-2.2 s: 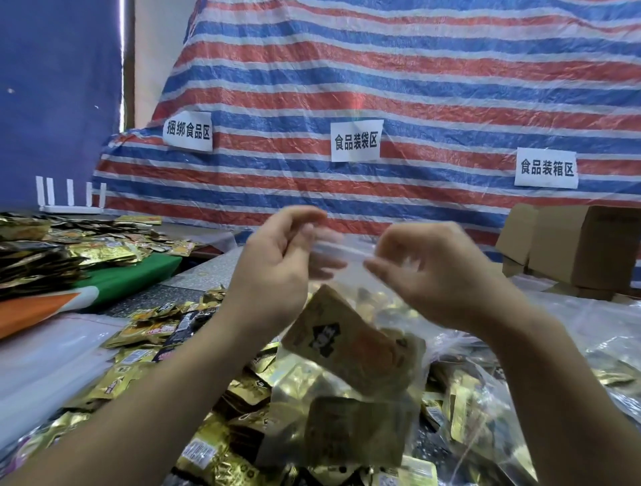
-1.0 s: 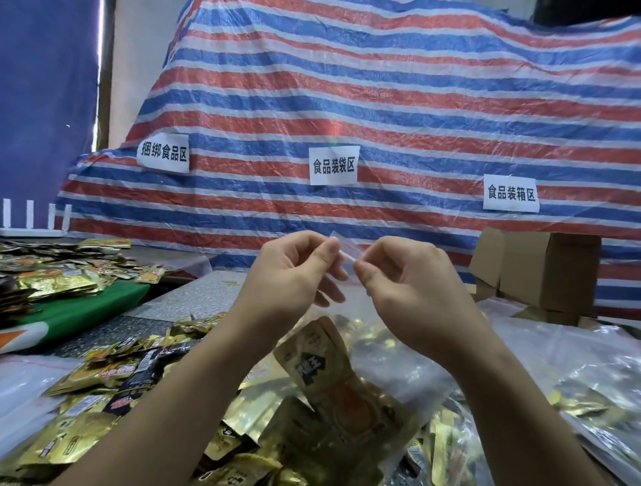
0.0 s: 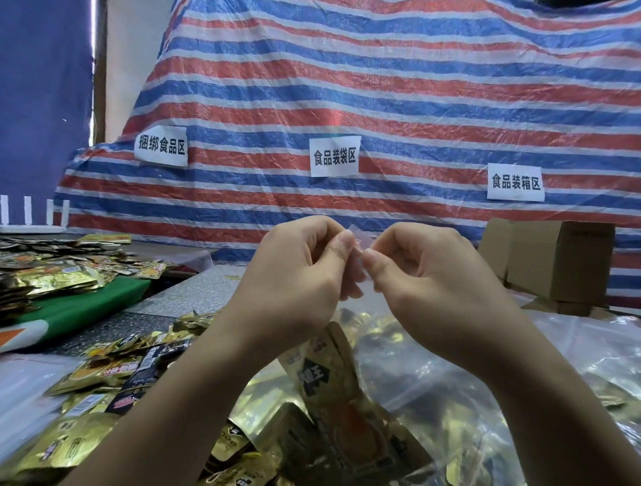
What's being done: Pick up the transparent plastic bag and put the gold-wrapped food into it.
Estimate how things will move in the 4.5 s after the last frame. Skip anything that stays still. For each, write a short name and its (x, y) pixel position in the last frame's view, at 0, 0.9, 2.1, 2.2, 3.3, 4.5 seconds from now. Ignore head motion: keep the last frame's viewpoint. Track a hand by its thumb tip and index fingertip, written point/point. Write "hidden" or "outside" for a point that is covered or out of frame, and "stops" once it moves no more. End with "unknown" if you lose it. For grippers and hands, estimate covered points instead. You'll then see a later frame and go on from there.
clear zip bag of gold snack packets: (346, 376) (352, 395) (281, 349) (284, 347) (305, 358) (432, 325)
left hand: (351, 234)/(361, 262) (356, 236)/(357, 265) (231, 201)/(246, 221) (233, 201)/(249, 221) (275, 210)/(284, 245) (312, 234)/(321, 246)
right hand: (356, 249)/(361, 276) (356, 249)/(363, 270) (359, 274)/(371, 294) (362, 270)/(374, 290) (321, 281)/(334, 269) (457, 318)/(459, 303)

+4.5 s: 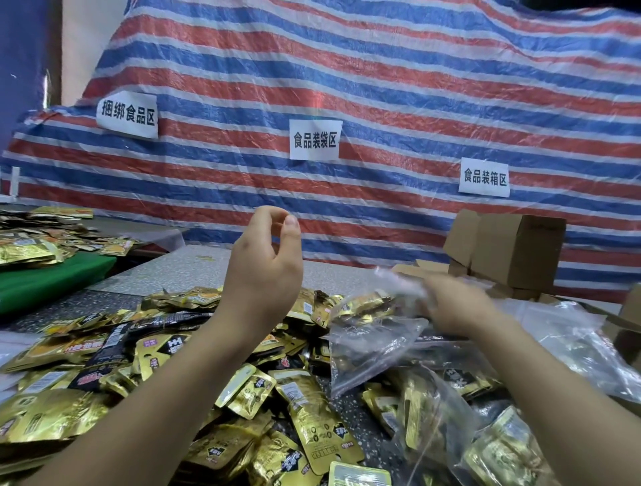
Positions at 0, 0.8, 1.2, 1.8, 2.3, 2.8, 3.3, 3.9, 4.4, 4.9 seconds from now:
clear zip bag of gold snack packets: (401, 306) (448, 337) stops
clear zip bag with red seal line: hidden hidden hidden hidden hidden hidden outside outside (305, 312) (316, 364)
left hand: (291, 213)/(299, 225) (294, 216)/(303, 237) (302, 228)/(309, 249) (302, 259)/(279, 316) (33, 335)/(5, 350) (9, 360)/outside outside (79, 288)/(83, 273) (263, 307)/(274, 287) (289, 356)/(303, 339)
right hand: (424, 301)/(426, 286) (380, 267)/(382, 286) (342, 277)/(352, 302) (331, 282)/(334, 286) (316, 280)/(323, 306) (321, 279)/(329, 304) (320, 283)/(325, 305) (320, 282)/(323, 302) (349, 247)/(302, 312) (311, 293)/(304, 312)

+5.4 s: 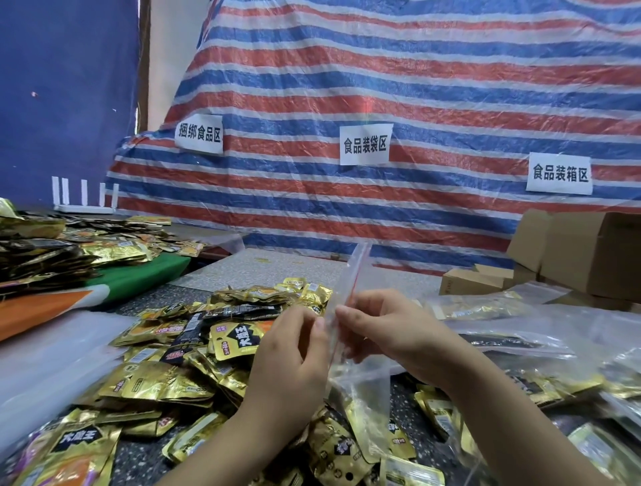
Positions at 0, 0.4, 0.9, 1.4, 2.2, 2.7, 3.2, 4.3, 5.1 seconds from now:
clear zip bag with red seal line: (359, 356) (367, 350) (369, 349) (368, 343) (374, 342) (351, 345) (376, 349) (290, 323) (277, 348)
left hand: (322, 318)/(325, 338) (336, 326)/(333, 340) (338, 350)/(339, 360) (323, 328)/(330, 351) (332, 319)/(323, 339) (280, 311)/(275, 346) (360, 345)/(343, 296) (215, 249)/(214, 300) (228, 268)/(224, 318)
right hand: (335, 311)/(336, 331) (333, 314)/(333, 329) (329, 343)/(333, 355) (335, 326)/(340, 343) (372, 295)/(374, 322) (377, 303)/(384, 333) (390, 288)/(379, 316) (363, 288)/(359, 295) (275, 340)/(258, 322)

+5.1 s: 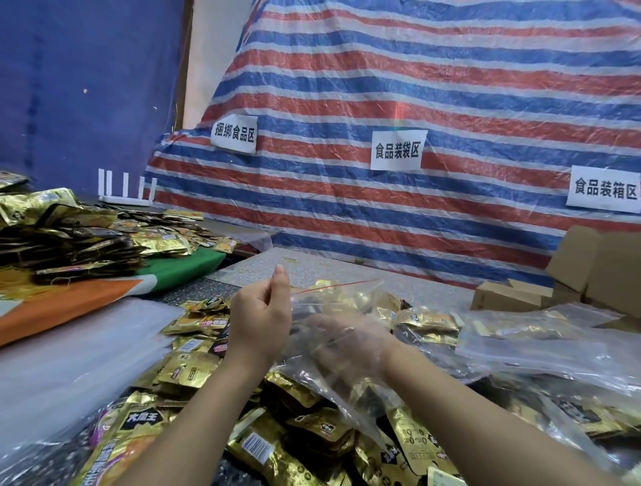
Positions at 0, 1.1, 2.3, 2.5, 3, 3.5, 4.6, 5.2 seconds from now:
clear zip bag with red seal line: (330, 351) (366, 361) (361, 349) (362, 355) (362, 363) (358, 371) (382, 382) (402, 400)
banded bundle of black and gold food packets: hidden (409, 247) (385, 284) (384, 288) (382, 313) (370, 340) (386, 367) (394, 386)
left hand: (285, 269)/(281, 317) (321, 285)/(307, 337) (308, 269)/(317, 277) (314, 278)/(332, 291) (307, 275)/(330, 287) (315, 279)/(338, 289) (336, 289)/(359, 303) (378, 303)/(387, 312)
right hand: (319, 342)/(301, 322) (424, 261)/(408, 241) (399, 286)/(388, 274) (399, 290)/(388, 279) (396, 308)/(387, 306) (376, 319)/(370, 304) (386, 330)/(374, 324) (390, 346)/(396, 367)

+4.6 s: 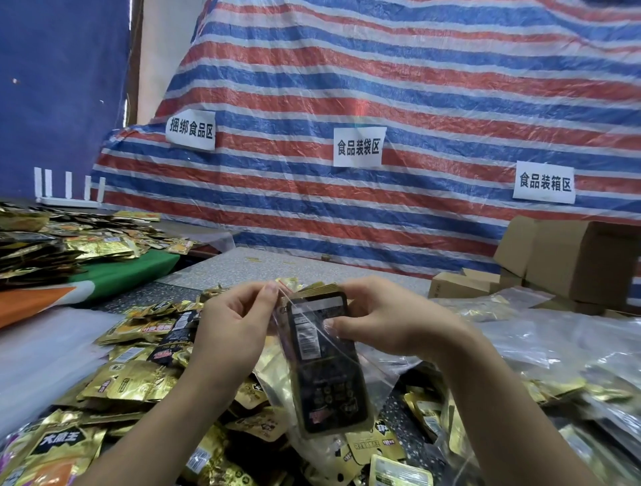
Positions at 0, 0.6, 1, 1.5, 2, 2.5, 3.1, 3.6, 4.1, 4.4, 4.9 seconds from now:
clear zip bag with red seal line: (320, 376) (337, 392) (378, 400) (423, 437) (415, 402) (409, 416) (412, 458) outside (417, 483) stops
banded bundle of black and gold food packets: (325, 361) (331, 378) (385, 385) (439, 440) outside outside outside outside outside outside outside
left hand: (274, 284)/(297, 297) (312, 296)/(322, 305) (368, 263)/(379, 285) (419, 256)/(430, 284) (373, 218)/(393, 255) (374, 211)/(396, 249) (378, 269)/(400, 303) (412, 280)/(439, 306) (409, 285)/(440, 302) (411, 284)/(438, 306) (420, 279)/(449, 306)
right hand: (326, 323)/(314, 318) (328, 338)/(333, 359) (370, 323)/(380, 339) (426, 331)/(457, 385) (452, 280)/(500, 326) (447, 267)/(501, 312) (440, 284)/(455, 327) (410, 286)/(427, 315) (411, 295)/(416, 311) (412, 294)/(420, 313) (419, 288)/(420, 303)

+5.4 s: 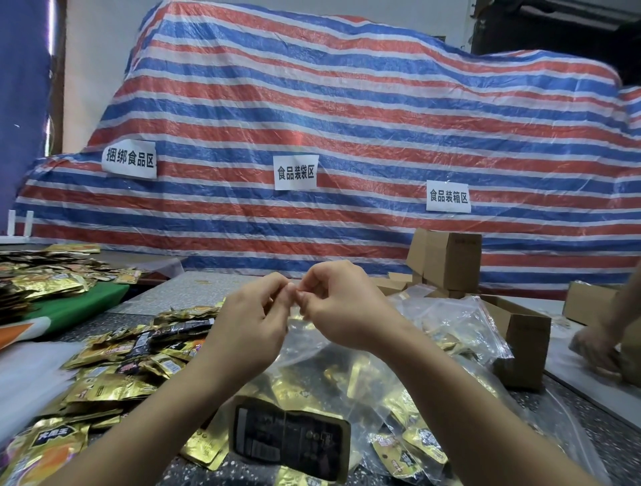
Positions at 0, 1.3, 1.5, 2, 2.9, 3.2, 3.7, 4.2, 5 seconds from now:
clear zip bag with red seal line: (292, 381) (254, 353) (251, 350) (247, 358) (243, 367) (252, 371) (250, 379) (231, 400) (205, 463)
banded bundle of black and gold food packets: (290, 438) (236, 415) (234, 408) (233, 419) (213, 429) (230, 429) (230, 437) (219, 464) hidden
left hand: (293, 285)/(298, 305) (237, 258)/(241, 283) (238, 255)/(243, 281) (233, 260)/(244, 284) (206, 271)/(219, 290) (211, 284)/(224, 302) (212, 292)/(226, 308) (196, 341)/(212, 340) (215, 412)/(211, 438)
right hand: (289, 289)/(292, 299) (315, 305)/(318, 313) (312, 307)/(312, 317) (308, 303)/(310, 313) (310, 326)/(311, 334) (315, 333)/(327, 345) (316, 337)/(332, 350) (216, 431)/(247, 347) (228, 467)/(223, 419)

